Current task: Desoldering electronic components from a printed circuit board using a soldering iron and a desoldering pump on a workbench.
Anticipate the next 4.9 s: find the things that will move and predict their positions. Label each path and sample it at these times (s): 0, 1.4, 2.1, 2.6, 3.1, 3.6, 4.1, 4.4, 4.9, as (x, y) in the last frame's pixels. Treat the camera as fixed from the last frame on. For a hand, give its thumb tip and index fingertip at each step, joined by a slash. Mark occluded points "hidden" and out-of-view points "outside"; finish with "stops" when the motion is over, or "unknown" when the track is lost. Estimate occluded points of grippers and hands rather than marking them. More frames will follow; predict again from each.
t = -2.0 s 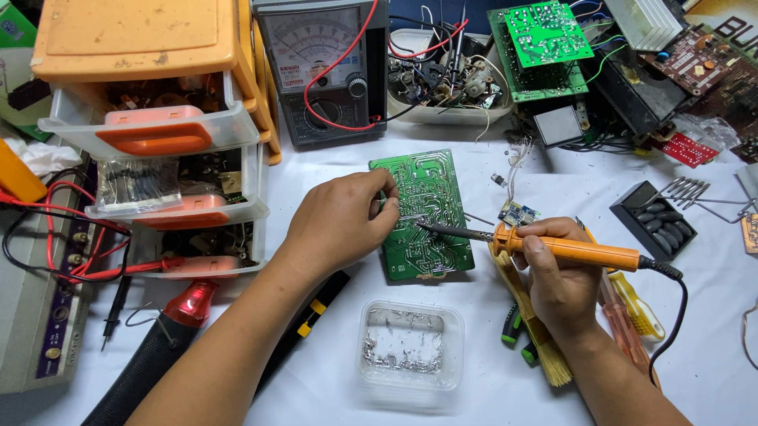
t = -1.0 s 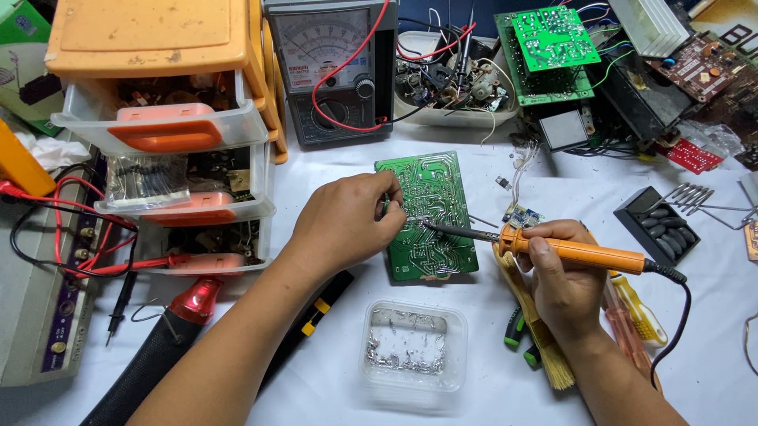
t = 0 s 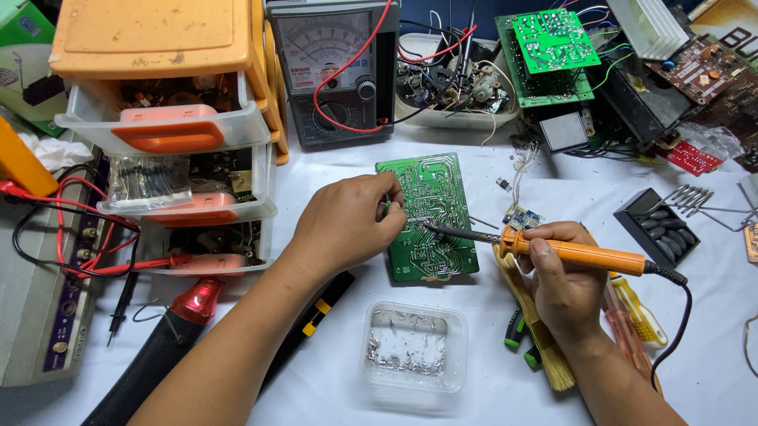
thin silver solder wire: (411, 220) (412, 220) (412, 220) (411, 220) (412, 219) (410, 211) stops
right hand: (541, 242)/(530, 237) (542, 241)/(530, 237) (545, 242)/(534, 235) (541, 241)/(530, 236) (549, 242)/(538, 238) (552, 241)/(547, 235) (545, 243)/(538, 237) stops

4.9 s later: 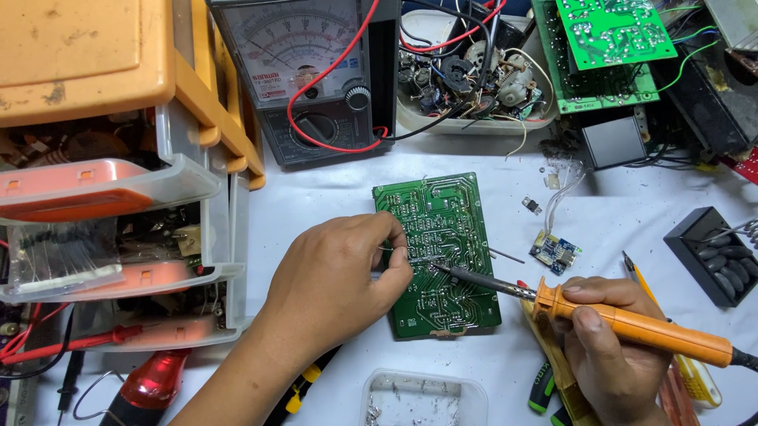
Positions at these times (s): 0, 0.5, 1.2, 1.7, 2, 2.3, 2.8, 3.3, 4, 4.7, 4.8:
orange soldering iron: (598, 316) (601, 316) (604, 313) (599, 310) (615, 317) stops
thin silver solder wire: (416, 262) (416, 260) (415, 262) (418, 267) (425, 277) (427, 274) (426, 272) (418, 273) stops
left hand: (398, 257)/(392, 254) (398, 257)/(392, 254) (398, 256)/(395, 254) (398, 260)/(395, 258) (408, 271)/(408, 266) (413, 269)/(412, 264) (412, 266)/(411, 261) (406, 256)/(403, 249) stops
right hand: (584, 312)/(577, 298) (587, 314)/(577, 298) (587, 310)/(578, 294) (581, 304)/(576, 291) (597, 308)/(588, 299) stops

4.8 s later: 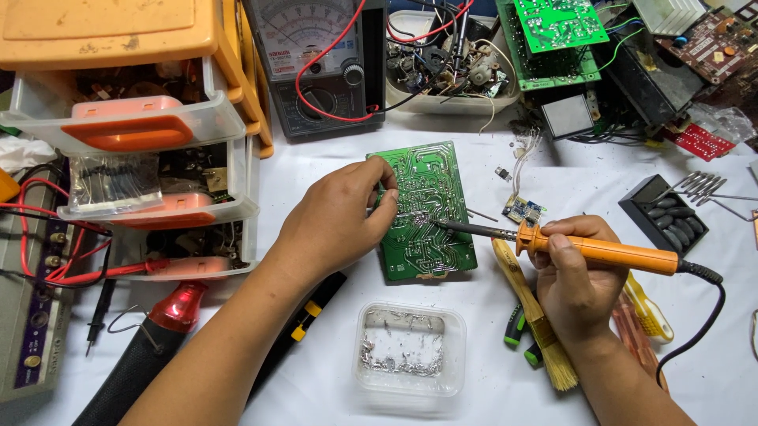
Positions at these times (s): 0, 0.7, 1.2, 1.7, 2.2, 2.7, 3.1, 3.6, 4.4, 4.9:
left hand: (390, 198)/(388, 193) (389, 197)/(387, 193) (390, 200)/(388, 195) (394, 208)/(392, 205) stops

